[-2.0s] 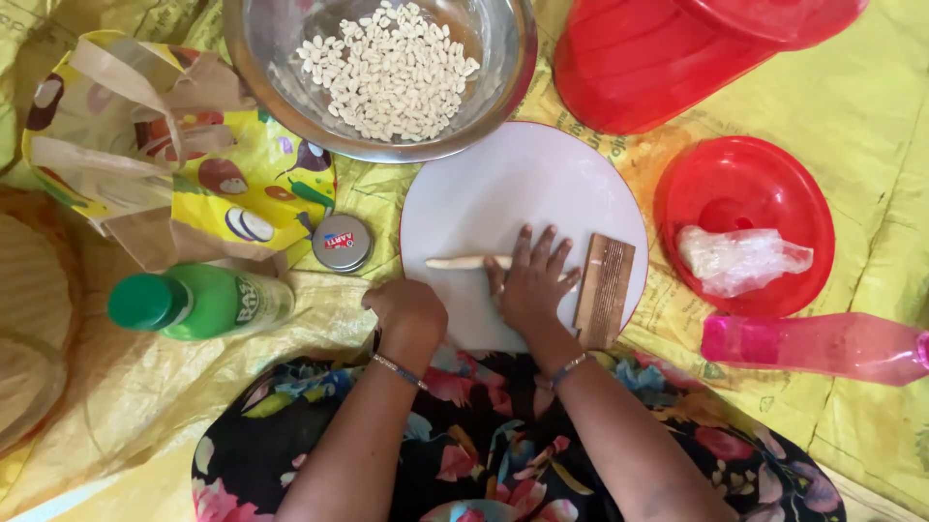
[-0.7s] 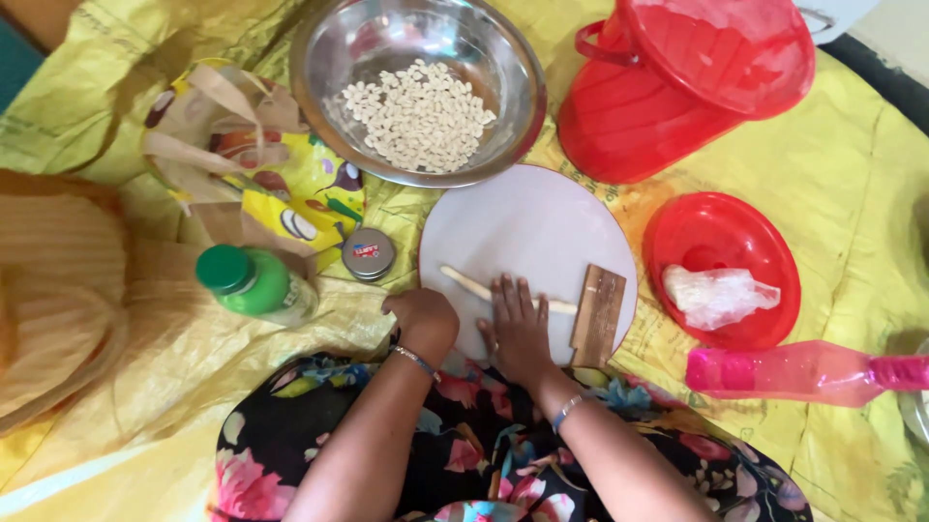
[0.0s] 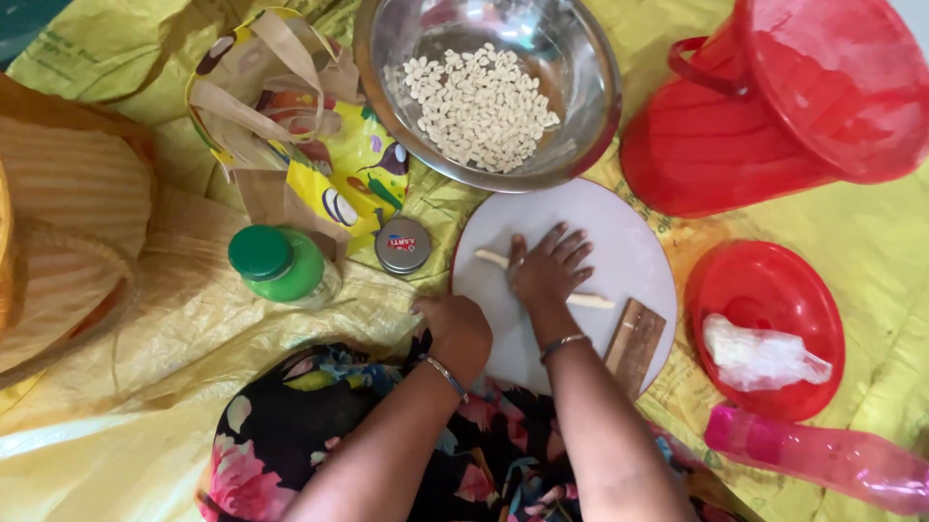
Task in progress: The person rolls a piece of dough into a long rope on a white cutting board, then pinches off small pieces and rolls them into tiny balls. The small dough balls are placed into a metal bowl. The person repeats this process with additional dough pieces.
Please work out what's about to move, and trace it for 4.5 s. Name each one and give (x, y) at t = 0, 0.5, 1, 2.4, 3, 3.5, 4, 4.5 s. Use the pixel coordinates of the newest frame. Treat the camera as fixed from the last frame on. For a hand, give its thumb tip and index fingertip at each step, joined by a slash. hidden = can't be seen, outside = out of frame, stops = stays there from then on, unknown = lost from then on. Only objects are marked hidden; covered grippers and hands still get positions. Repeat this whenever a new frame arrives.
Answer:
pale dough rope: (543, 280) (549, 255) (538, 309) (539, 312) (541, 323) (550, 256) (538, 304) (537, 307)
left hand: (464, 329)/(448, 333) (469, 334)/(453, 329) (469, 329)/(456, 321) (465, 334)/(458, 328) (464, 335)/(453, 332) (466, 331)/(452, 335) (465, 339)/(455, 334) (463, 360)/(452, 341)
right hand: (517, 238)/(568, 225) (533, 197)/(580, 183) (508, 286)/(526, 253) (473, 279)/(497, 247) (521, 301)/(566, 277) (549, 205)/(598, 197) (508, 294)/(540, 264) (559, 285)/(598, 271)

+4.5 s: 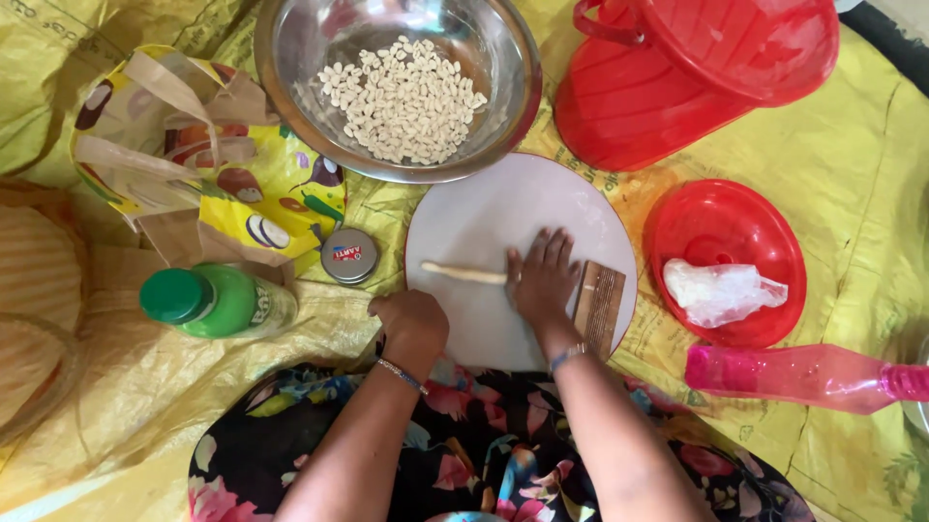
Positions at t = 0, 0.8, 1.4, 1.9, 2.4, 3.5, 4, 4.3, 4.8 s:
pale dough rope: (496, 278) (496, 285) (482, 310) (483, 316) (502, 319) (485, 290) (482, 292) (485, 290) (495, 291)
curved dough strip: hidden hidden hidden hidden (460, 275) (561, 227) stops
left hand: (430, 346)/(417, 329) (425, 330)/(414, 322) (453, 307)/(460, 278) (463, 294)/(462, 291) (447, 264)/(456, 262) (460, 310)/(479, 267) (452, 305)/(449, 296) (454, 302)/(455, 287) (519, 415)/(482, 406)
right hand: (513, 252)/(549, 231) (507, 278)/(522, 244) (496, 328)/(499, 313) (489, 326)/(490, 316) (487, 331)/(504, 297) (497, 310)/(494, 282) (508, 311)/(497, 288) (516, 308)/(504, 283) (512, 291)/(518, 268)

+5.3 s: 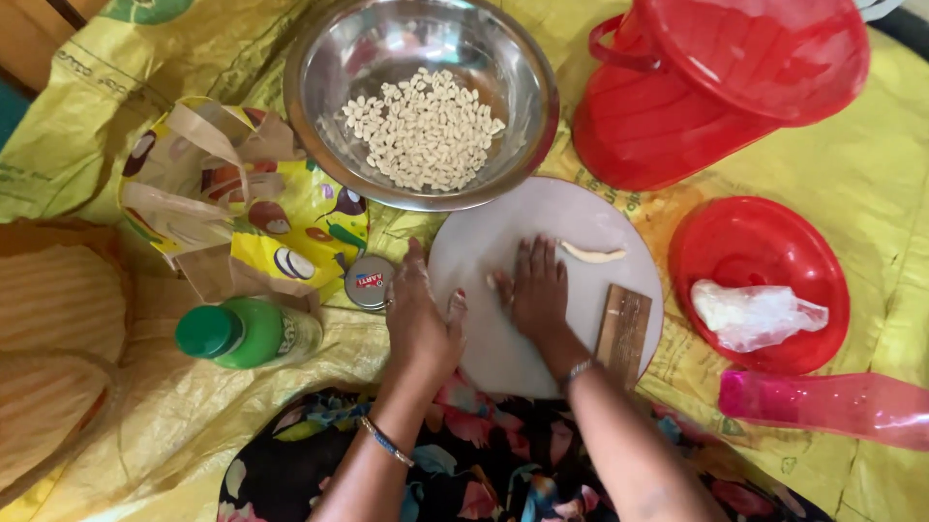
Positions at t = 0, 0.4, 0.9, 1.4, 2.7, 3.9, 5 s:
pale dough rope: (520, 284) (523, 256) (517, 311) (529, 330) (518, 330) (507, 285) (514, 269)
left hand: (459, 298)/(409, 244) (467, 343)/(438, 328) (455, 352)/(435, 344) (446, 358)/(432, 352) stops
right hand: (499, 273)/(528, 240) (499, 220)/(525, 188) (494, 323)/(498, 283) (478, 344)/(497, 302) (478, 332)/(490, 299) (491, 274)/(499, 239) (488, 229)/(517, 199)

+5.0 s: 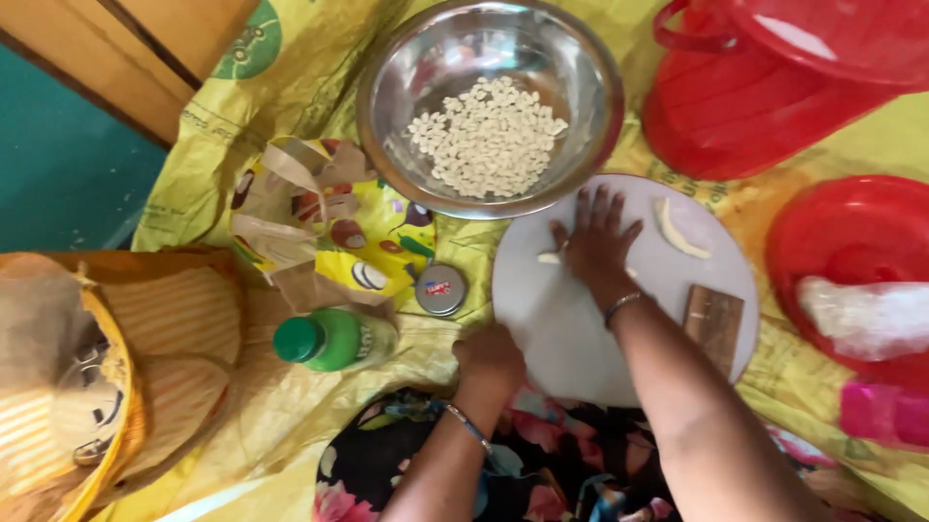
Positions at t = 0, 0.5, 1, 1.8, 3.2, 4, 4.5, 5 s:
pale dough rope: (585, 264) (586, 283) (601, 330) (587, 282) (575, 265) (548, 321) (566, 329) (586, 316)
left hand: (513, 355)/(502, 345) (513, 353)/(501, 343) (516, 359)/(503, 346) (517, 358)/(505, 349) (515, 357)/(504, 345) (513, 342)/(513, 320) (556, 345)/(557, 332) (528, 298)/(522, 286)
right hand: (555, 223)/(587, 190) (552, 265)/(562, 226) (545, 351)/(559, 304) (513, 241)/(542, 208) (563, 223)/(592, 189) (573, 343)/(579, 308) (571, 337)/(567, 328) (625, 303)/(618, 285)

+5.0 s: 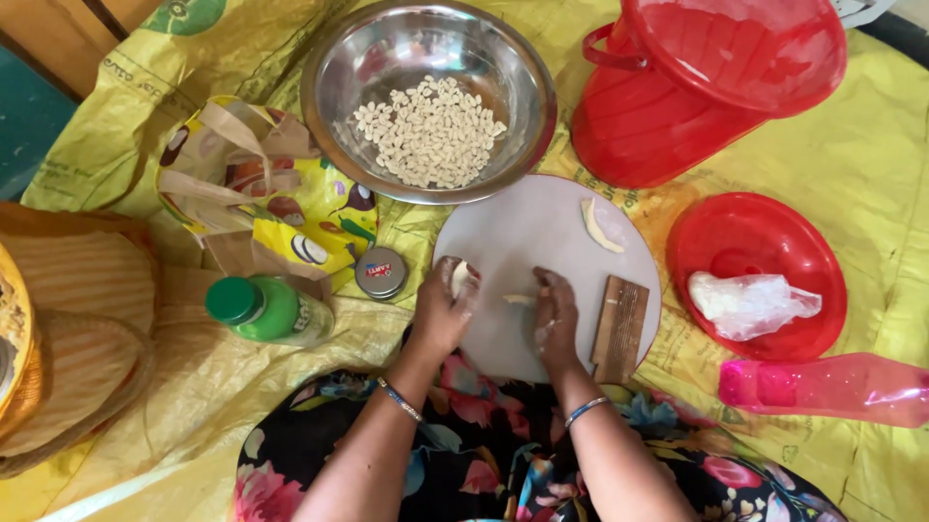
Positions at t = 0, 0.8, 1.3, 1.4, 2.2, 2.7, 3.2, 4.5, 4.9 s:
pale dough rope: (523, 300) hidden hidden hidden hidden hidden hidden (546, 308) (581, 270)
short dough piece: (460, 277) hidden hidden hidden hidden (467, 289) hidden (535, 299) (627, 253)
left hand: (475, 274)/(470, 263) (472, 300)/(461, 307) (465, 308)/(454, 312) (465, 307)/(454, 311) (471, 307)/(456, 314) (481, 289)/(464, 281) outside (518, 288)/(527, 280) (481, 261)/(506, 249)
right hand: (557, 288)/(551, 273) (512, 208)/(541, 184) (503, 266)/(510, 230) (503, 294)/(512, 255) (495, 209)/(521, 181) (488, 311)/(509, 267) (488, 326)/(501, 288) (532, 310)/(537, 296) (576, 255)/(573, 241)

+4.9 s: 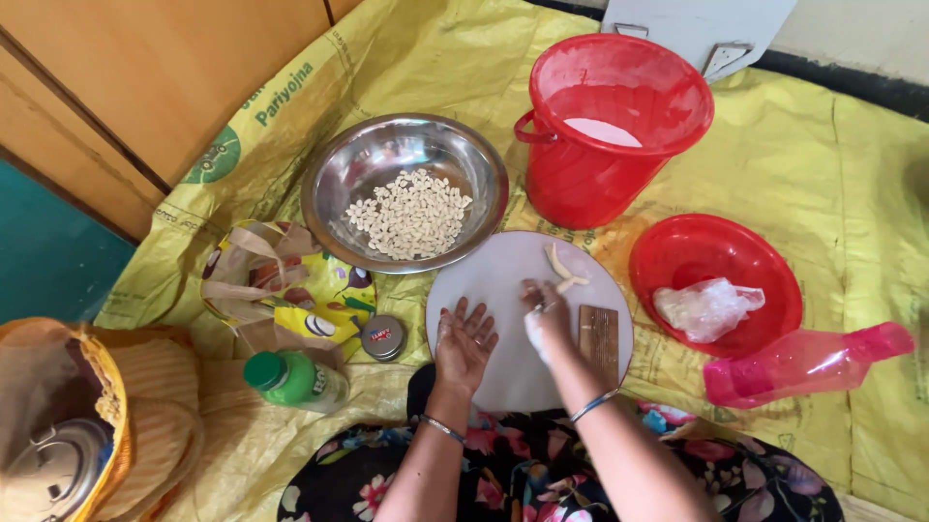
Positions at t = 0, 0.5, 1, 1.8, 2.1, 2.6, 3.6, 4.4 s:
pale dough rope: (534, 306) (504, 304) (502, 315) hidden hidden (432, 330) hidden (429, 349)
left hand: (445, 313)/(468, 301) (444, 331)/(504, 299) (453, 354)/(500, 308) (402, 341)/(439, 287) (369, 328)/(419, 278) (391, 339)/(434, 290) (493, 351)/(459, 300) (394, 342)/(462, 299)
right hand: (527, 294)/(522, 283) (497, 273)/(498, 257) (506, 246)/(513, 257) (432, 338)/(441, 290) (397, 405)/(425, 332) (423, 353)/(434, 296) (422, 378)/(439, 316) (421, 317)/(457, 274)

